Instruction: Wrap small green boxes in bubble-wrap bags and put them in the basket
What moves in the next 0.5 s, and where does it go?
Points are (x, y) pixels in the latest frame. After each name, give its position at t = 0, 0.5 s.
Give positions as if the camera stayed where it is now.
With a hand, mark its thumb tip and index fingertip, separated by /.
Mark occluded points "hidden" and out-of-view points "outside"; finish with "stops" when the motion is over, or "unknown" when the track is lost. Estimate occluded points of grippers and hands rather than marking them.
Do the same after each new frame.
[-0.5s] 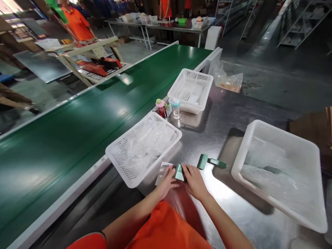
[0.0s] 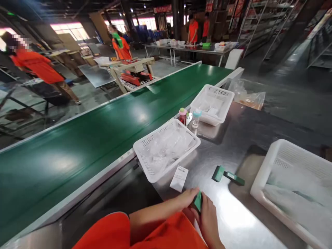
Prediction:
small green box: (198, 201) (224, 224)
right hand: (194, 205)/(200, 192) (223, 219)/(220, 215)

